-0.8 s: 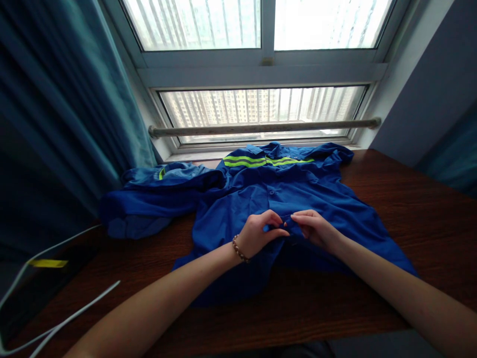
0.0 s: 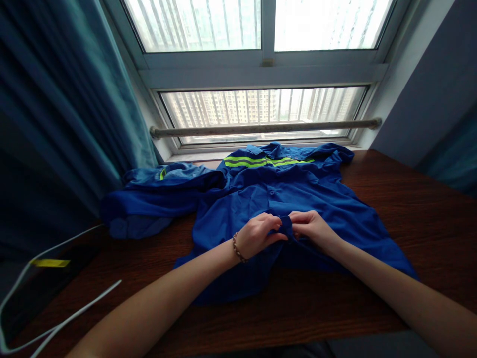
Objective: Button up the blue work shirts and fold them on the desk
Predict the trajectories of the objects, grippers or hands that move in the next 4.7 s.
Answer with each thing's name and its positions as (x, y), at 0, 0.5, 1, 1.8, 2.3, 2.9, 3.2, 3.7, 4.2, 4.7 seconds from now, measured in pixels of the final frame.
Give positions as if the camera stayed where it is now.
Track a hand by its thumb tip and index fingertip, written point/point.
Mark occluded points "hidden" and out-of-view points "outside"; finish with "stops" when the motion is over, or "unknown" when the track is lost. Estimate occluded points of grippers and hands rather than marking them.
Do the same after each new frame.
left hand: (285, 240)/(282, 226) (289, 246)/(284, 237) (287, 238)/(280, 235) (285, 227)/(281, 222) (284, 231)/(284, 227) (282, 232)/(282, 235) (281, 233)/(282, 235) (278, 232)/(279, 234) (278, 230)/(280, 229) (282, 236)/(285, 238)
right hand: (287, 228)/(283, 228) (283, 238)/(285, 237) (284, 234)/(286, 231) (290, 226)/(288, 226) (291, 230)/(286, 233) (292, 229)/(291, 232) (292, 230)/(292, 232) (291, 231)/(293, 234) (289, 229)/(288, 229) (292, 230)/(289, 228)

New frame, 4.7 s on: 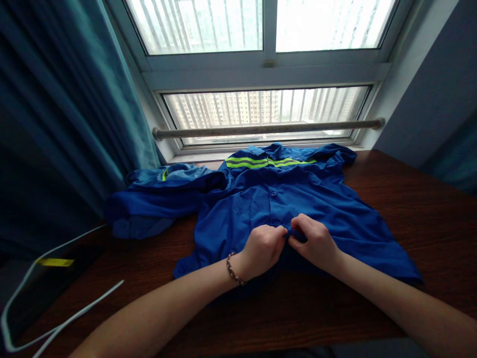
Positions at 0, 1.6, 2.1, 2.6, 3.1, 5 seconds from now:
dark blue work shirt with neon stripes: (282, 214) (297, 238) (305, 250) (318, 267) (310, 240) (326, 237)
left hand: (283, 238)/(286, 240) (144, 344)/(170, 307) unknown

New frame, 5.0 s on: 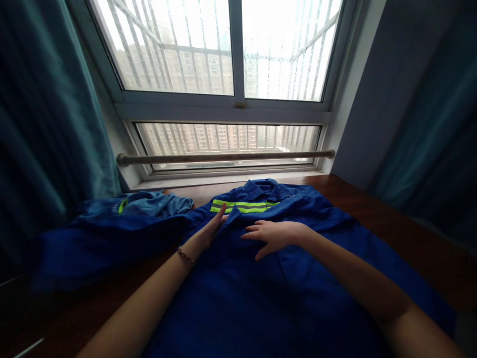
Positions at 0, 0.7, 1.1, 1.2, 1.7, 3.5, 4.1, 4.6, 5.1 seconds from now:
dark blue work shirt with neon stripes: (282, 264) (279, 257) (280, 254) (279, 255) (279, 254) (271, 261) (276, 260) (277, 261) (257, 266)
left hand: (230, 206)/(246, 224) (221, 217)/(221, 219) (226, 200)/(223, 202) (226, 202)/(221, 201) (221, 204)/(216, 197) (114, 168)/(109, 164) (162, 190)/(152, 203) (143, 190)/(143, 192) (225, 182)/(229, 177)
right hand: (257, 259)/(241, 236) (313, 197)/(313, 198) (315, 188)/(320, 187) (304, 190)/(311, 188) (295, 196)/(301, 194) unknown

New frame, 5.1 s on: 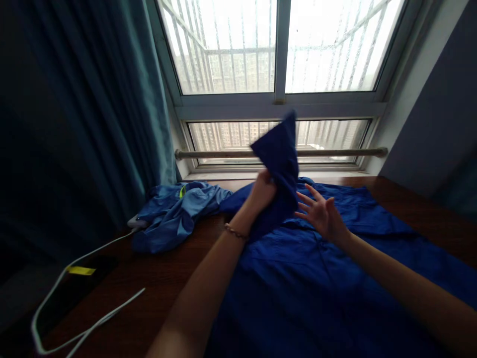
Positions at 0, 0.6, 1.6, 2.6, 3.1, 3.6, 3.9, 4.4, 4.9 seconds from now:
left hand: (276, 176)/(281, 171) (248, 204)/(251, 195) (275, 212)/(268, 198) (275, 205)/(275, 202) (265, 198)/(259, 192) (256, 196)/(244, 195) (255, 197)/(246, 197) (255, 197)/(246, 198) (249, 197)/(240, 193)
right hand: (331, 197)/(305, 185) (386, 172)/(379, 169) unknown

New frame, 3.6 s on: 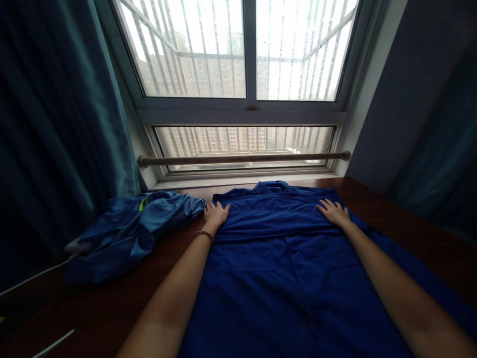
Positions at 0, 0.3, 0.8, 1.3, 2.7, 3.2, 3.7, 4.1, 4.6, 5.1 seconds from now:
dark blue work shirt with neon stripes: (291, 259) (291, 258) (290, 258) (290, 260) (293, 230) (315, 316) (291, 253) (289, 255) (292, 255) (292, 253)
left hand: (229, 204)/(218, 203) (229, 205)/(220, 205) (229, 206)/(220, 207) (223, 205)/(213, 202) (207, 177)/(205, 170) (170, 357)/(185, 342) (203, 263)/(208, 252) (201, 271)/(207, 248) (174, 298)/(194, 282) (247, 262)/(241, 267)
right hand: (319, 207)/(321, 200) (318, 207)/(321, 201) (318, 206)/(321, 201) (322, 204)/(336, 200) (375, 174)/(378, 154) unknown

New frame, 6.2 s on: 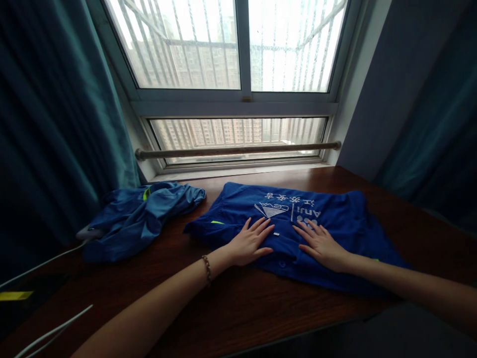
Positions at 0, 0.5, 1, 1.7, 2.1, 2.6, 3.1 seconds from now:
dark blue work shirt with neon stripes: (294, 232) (310, 248) (311, 244) (343, 230) (367, 217) (364, 214) (359, 210)
left hand: (273, 251)/(276, 226) (243, 221)/(239, 207) (286, 276)/(284, 239) (298, 323)/(314, 296) (301, 326)/(314, 297) (300, 331)/(313, 299) (290, 304)/(301, 271)
right hand: (299, 249)/(293, 229) (270, 266)/(262, 237) (272, 255)/(266, 232) (291, 227)/(296, 210) (331, 221)/(330, 207) unknown

